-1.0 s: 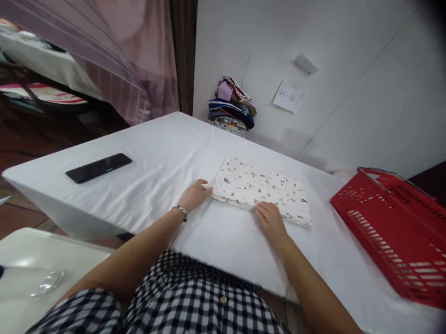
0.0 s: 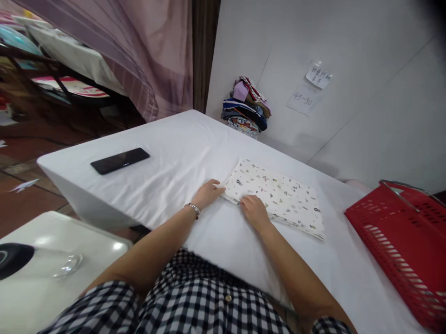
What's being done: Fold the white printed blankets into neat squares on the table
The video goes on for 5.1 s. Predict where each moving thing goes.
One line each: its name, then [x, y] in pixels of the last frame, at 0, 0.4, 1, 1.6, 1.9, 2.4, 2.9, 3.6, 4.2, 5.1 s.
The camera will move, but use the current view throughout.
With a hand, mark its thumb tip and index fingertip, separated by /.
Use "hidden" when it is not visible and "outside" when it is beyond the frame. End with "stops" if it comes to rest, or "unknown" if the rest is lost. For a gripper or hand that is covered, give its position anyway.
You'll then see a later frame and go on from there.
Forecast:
left hand: [224, 189]/[220, 186] [224, 189]/[220, 186] [224, 189]/[220, 186] [223, 189]/[220, 186] [223, 189]/[220, 186] [224, 189]/[220, 186] [224, 188]/[220, 186] [224, 189]/[220, 186] [223, 189]/[220, 186] [234, 201]/[240, 198]

